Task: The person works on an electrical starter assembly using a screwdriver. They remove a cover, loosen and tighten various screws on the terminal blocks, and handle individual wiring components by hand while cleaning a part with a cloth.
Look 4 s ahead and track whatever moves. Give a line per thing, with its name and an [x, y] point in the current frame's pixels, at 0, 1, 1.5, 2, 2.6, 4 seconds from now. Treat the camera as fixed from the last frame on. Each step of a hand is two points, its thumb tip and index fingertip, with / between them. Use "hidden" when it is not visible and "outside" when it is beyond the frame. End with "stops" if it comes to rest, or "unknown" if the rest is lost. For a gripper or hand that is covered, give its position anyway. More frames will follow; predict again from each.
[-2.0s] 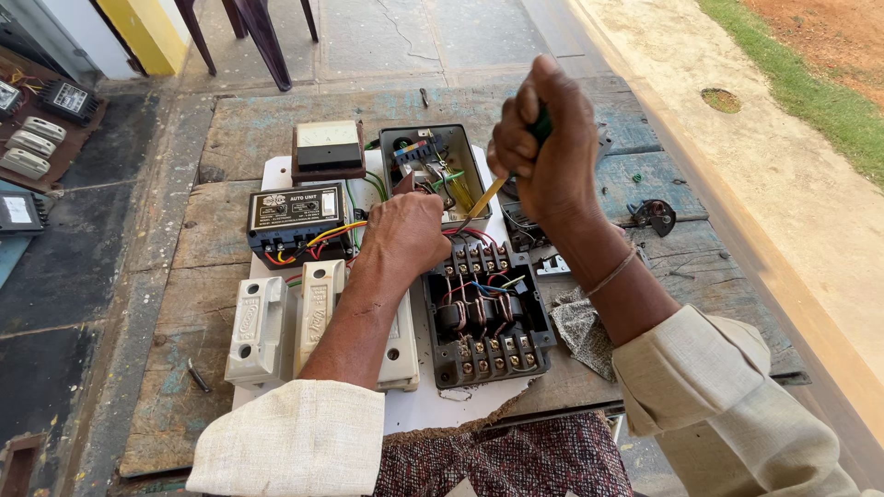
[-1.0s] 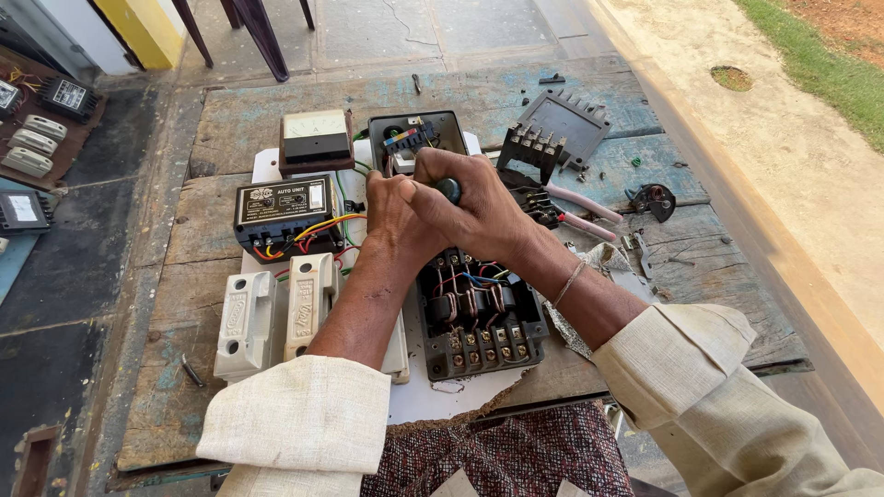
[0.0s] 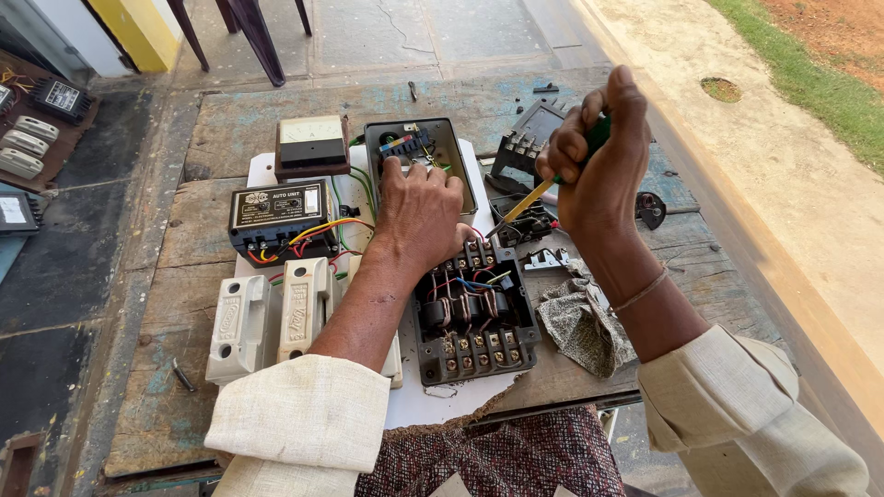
green screwdriver handle: [591, 138] [593, 157] [584, 157] [574, 152] [568, 155] [533, 144]
yellow-sleeved screwdriver shaft: [519, 208] [529, 210] [523, 211] [521, 209] [520, 211] [498, 210]
left hand: [466, 233]/[441, 201] [465, 232]/[479, 238] [467, 230]/[478, 237] [472, 231]/[479, 239] [471, 230]/[479, 239] [463, 226]/[470, 220]
right hand: [626, 80]/[594, 123] [663, 101]/[622, 111] [629, 99]/[604, 111] [617, 97]/[593, 106] [611, 99]/[587, 106] [563, 83]/[527, 129]

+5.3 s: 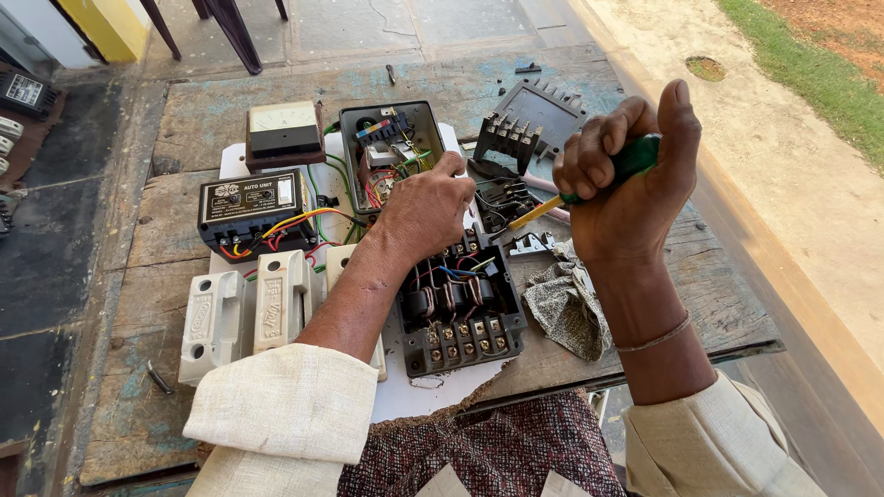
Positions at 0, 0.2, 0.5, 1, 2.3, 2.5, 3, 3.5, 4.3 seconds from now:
green screwdriver handle: [624, 162] [631, 173] [646, 167] [632, 167] [612, 286] [603, 285] [587, 298] [576, 301] [589, 291]
yellow-sleeved screwdriver shaft: [529, 217] [534, 220] [542, 214] [533, 217] [554, 324] [551, 325] [547, 326] stops
left hand: [460, 199]/[459, 204] [461, 198]/[461, 205] [443, 219]/[459, 217] [440, 216]/[463, 208] [537, 332]/[544, 328] [534, 331]/[542, 324] [530, 330]/[545, 317] [529, 332]/[546, 319] [547, 339]/[545, 323]
right hand: [690, 94]/[618, 162] [702, 108]/[627, 174] [720, 112]/[641, 167] [700, 104]/[630, 165] [655, 223]/[609, 264] [641, 222]/[603, 264] [637, 246]/[581, 272] [600, 254]/[567, 260] [611, 246]/[581, 293]

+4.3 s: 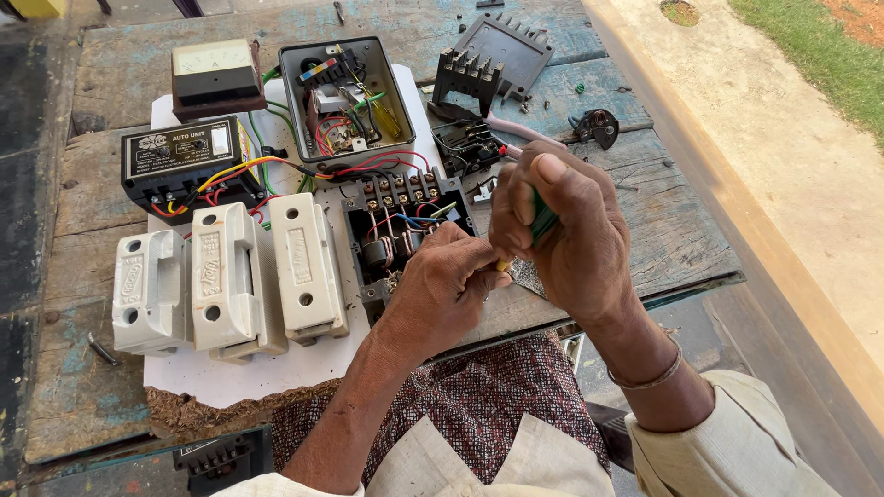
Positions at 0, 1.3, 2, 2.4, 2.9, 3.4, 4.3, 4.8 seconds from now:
green screwdriver handle: [541, 214] [598, 230] [558, 247] [463, 253] [454, 214] [520, 212] [526, 207] [545, 217]
yellow-sleeved screwdriver shaft: [503, 265] [517, 260] [456, 205] [419, 166] [406, 118] [421, 144] [361, 220] [449, 224]
left hand: [510, 278]/[508, 262] [497, 267]/[506, 255] [429, 199]/[426, 181] [373, 136]/[422, 113] [379, 49]/[405, 77] [426, 134]/[440, 153] [420, 235]/[447, 204] [431, 238]/[438, 223]
right hand: [561, 162]/[535, 218] [640, 201]/[588, 237] [571, 216]/[550, 226] [461, 259]/[456, 284] [466, 215]/[454, 254] [504, 225]/[495, 175] [513, 227]/[503, 171] [528, 234]/[539, 204]

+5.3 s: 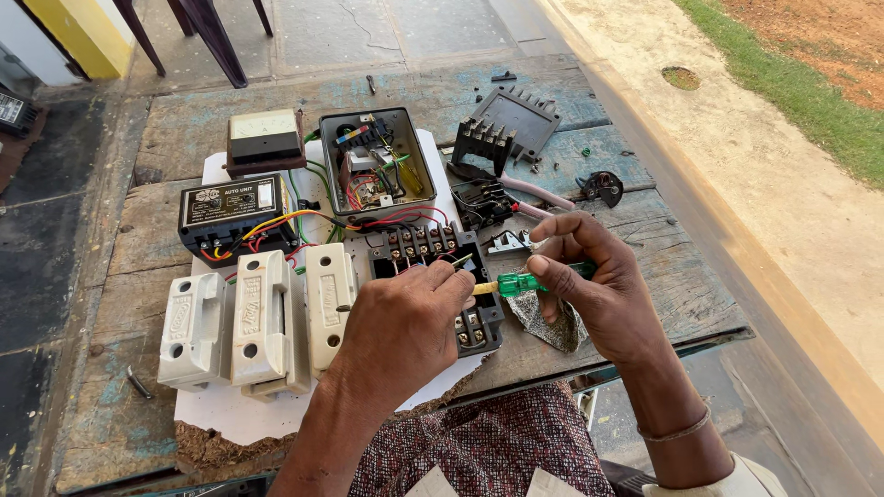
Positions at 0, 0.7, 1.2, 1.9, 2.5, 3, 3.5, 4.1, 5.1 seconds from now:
green screwdriver handle: [541, 280] [559, 232] [539, 258] [543, 258] [549, 258] [546, 250] [533, 277] [554, 242] [541, 269]
yellow-sleeved screwdriver shaft: [479, 289] [531, 287] [516, 299] stops
left hand: [449, 303]/[466, 284] [539, 295]/[547, 291] [521, 304]/[531, 295] [523, 302]/[531, 300] [525, 313]/[531, 297] [524, 299]/[533, 279] [524, 298]/[527, 287] [520, 304]/[530, 286] [527, 309]/[519, 286]
right hand: [535, 262]/[535, 240] [570, 152]/[546, 206] [549, 188]/[531, 236] [558, 184]/[544, 230] [565, 186]/[526, 263] [597, 179]/[523, 227] [580, 184]/[519, 238] [596, 171]/[504, 206] [560, 199]/[513, 196]

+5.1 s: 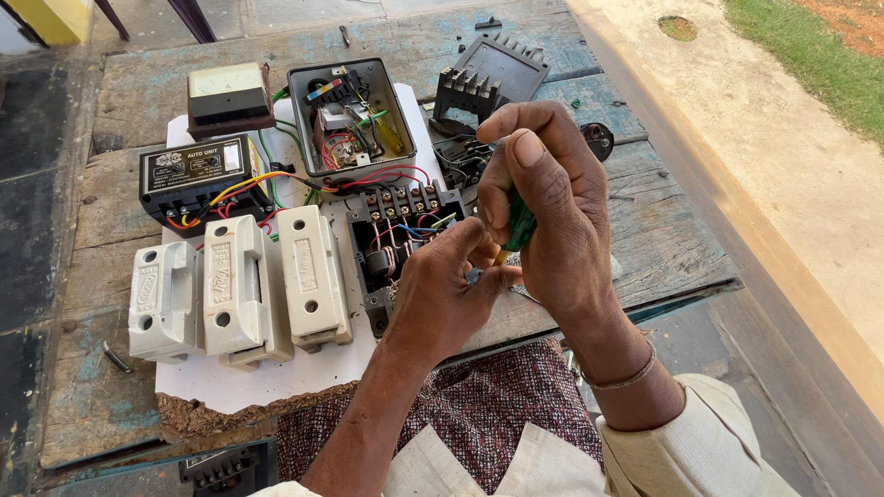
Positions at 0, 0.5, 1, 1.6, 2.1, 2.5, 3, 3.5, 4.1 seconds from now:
green screwdriver handle: [519, 218] [533, 207] [556, 190] [597, 154] [597, 135] [388, 211] [416, 172] [528, 56] [440, 246]
yellow-sleeved screwdriver shaft: [499, 258] [503, 258] [507, 260] [506, 258] [456, 258] [352, 306] [353, 288] [393, 232] [232, 215]
left hand: [510, 267]/[501, 243] [503, 273]/[497, 247] [484, 297]/[486, 269] [420, 281]/[432, 261] [339, 326]/[338, 303] [360, 323]/[358, 307] [345, 308]/[346, 276] [374, 271]/[393, 257] [234, 214]/[249, 205]
right hand: [538, 137]/[490, 140] [557, 133]/[501, 153] [606, 129]/[539, 170] [681, 122]/[563, 195] [688, 129]/[553, 201] [437, 165]/[367, 247] [476, 129]/[401, 217] [579, 34]/[504, 97] [441, 241]/[448, 225]

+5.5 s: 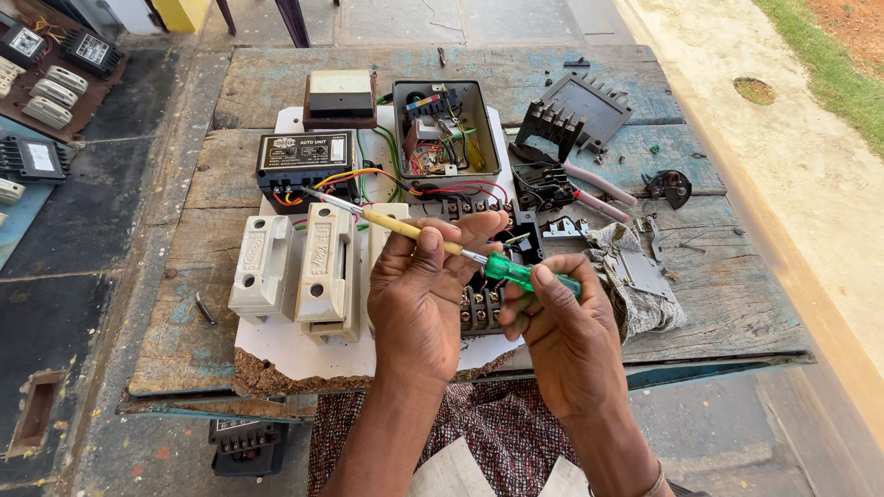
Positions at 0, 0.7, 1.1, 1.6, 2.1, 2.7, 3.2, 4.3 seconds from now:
green screwdriver handle: [530, 276] [552, 287] [608, 257] [549, 246] [500, 222] [478, 223] [485, 231] [486, 238]
yellow-sleeved screwdriver shaft: [395, 226] [434, 276] [474, 296] [486, 305] [475, 290] [458, 282] [465, 286] [466, 289]
left hand: [429, 230]/[451, 236] [476, 273]/[487, 274] [506, 280]/[547, 301] [498, 286]/[540, 350] [487, 293]/[498, 275] [474, 293]/[468, 277] [472, 295]/[463, 290] [474, 294]/[471, 286]
right hand: [550, 272]/[545, 269] [551, 273]/[556, 266] [587, 246]/[639, 198] [526, 243]/[544, 205] [474, 229]/[478, 189] [443, 239]/[457, 191] [435, 246]/[468, 187] [491, 184]/[479, 220]

